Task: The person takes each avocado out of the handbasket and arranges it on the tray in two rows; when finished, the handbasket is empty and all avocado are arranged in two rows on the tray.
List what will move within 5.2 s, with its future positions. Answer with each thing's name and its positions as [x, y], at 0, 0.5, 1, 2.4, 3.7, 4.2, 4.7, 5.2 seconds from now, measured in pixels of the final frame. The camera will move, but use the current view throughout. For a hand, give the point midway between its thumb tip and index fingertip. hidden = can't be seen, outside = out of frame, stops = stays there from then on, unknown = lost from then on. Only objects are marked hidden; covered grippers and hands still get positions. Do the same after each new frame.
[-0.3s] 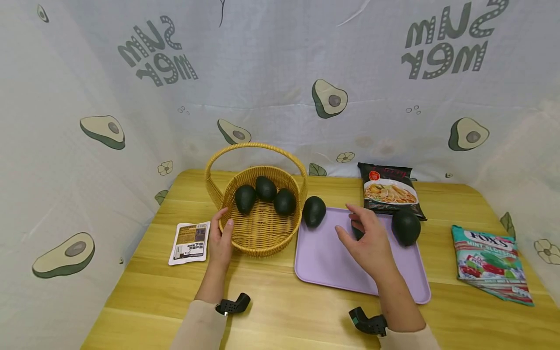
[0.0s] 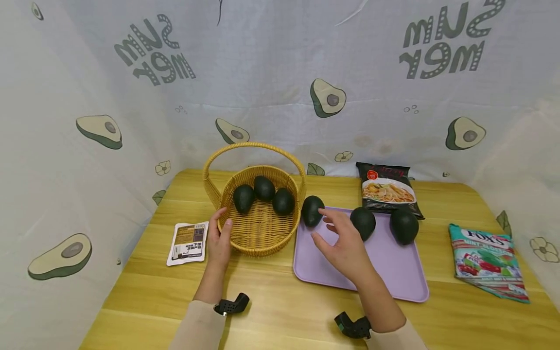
dark green avocado: [283, 201] [283, 201] [278, 202] [258, 217] [259, 208] [271, 211] [290, 219] [305, 231]
right hand: [325, 225] [286, 215] [275, 196] [260, 218] [262, 205] [277, 206] [297, 213] [311, 225]

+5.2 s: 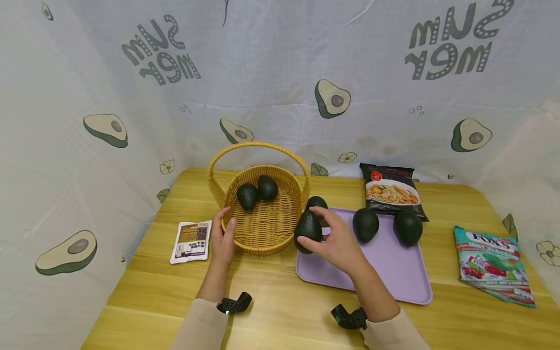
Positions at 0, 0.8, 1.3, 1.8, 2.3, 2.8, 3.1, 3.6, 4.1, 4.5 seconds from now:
dark green avocado: [308, 231] [310, 251] [307, 259] [307, 260] stops
right hand: [315, 225] [314, 241] [313, 250] [315, 252] [317, 252] [317, 255] [319, 253] [314, 240] [278, 242] [270, 210]

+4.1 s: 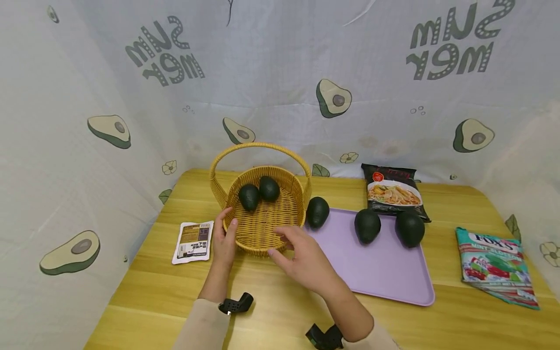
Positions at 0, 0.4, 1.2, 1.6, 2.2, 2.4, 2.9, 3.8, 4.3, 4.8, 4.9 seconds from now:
dark green avocado: [270, 189] [270, 189] [268, 186] [267, 186] [265, 192] [265, 194] [266, 192] [275, 198] [299, 210] [314, 221] [317, 224]
right hand: [280, 242] [272, 211] [273, 186] [274, 183] [270, 191] [271, 193] [271, 190] [280, 196] [306, 207] [321, 217] [322, 220]

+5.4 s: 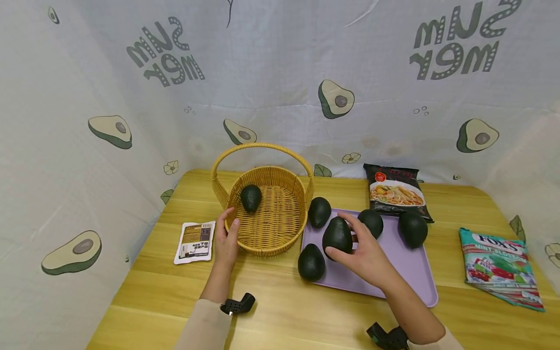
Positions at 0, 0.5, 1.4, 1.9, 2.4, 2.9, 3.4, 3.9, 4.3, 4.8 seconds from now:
dark green avocado: [337, 238] [356, 256] [369, 272] stops
right hand: [343, 231] [361, 249] [373, 264] [375, 264] [371, 263] [373, 263] [376, 264] [380, 261] [381, 248] [337, 243]

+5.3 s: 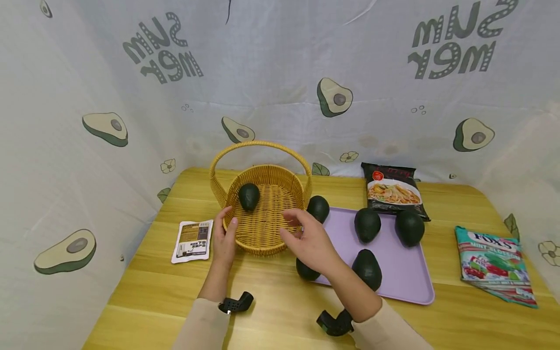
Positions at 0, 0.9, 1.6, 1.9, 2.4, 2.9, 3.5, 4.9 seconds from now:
dark green avocado: [248, 196] [249, 196] [248, 194] [246, 196] [245, 198] [248, 189] [250, 183] [312, 213]
right hand: [290, 224] [266, 193] [257, 191] [253, 194] [253, 195] [255, 186] [257, 180] [323, 209]

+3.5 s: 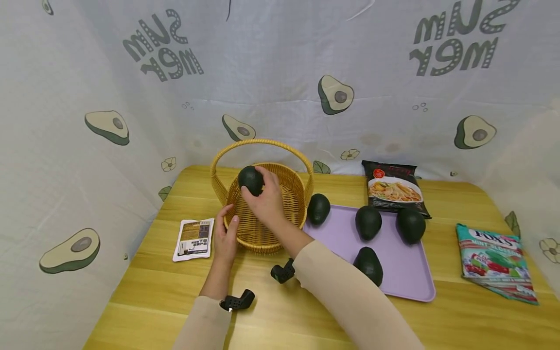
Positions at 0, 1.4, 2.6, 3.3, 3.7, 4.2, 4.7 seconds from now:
dark green avocado: [251, 181] [313, 211] [404, 247] [425, 270] [425, 275] stops
right hand: [257, 178] [324, 207] [417, 240] [437, 262] [436, 266] [435, 264] [440, 254]

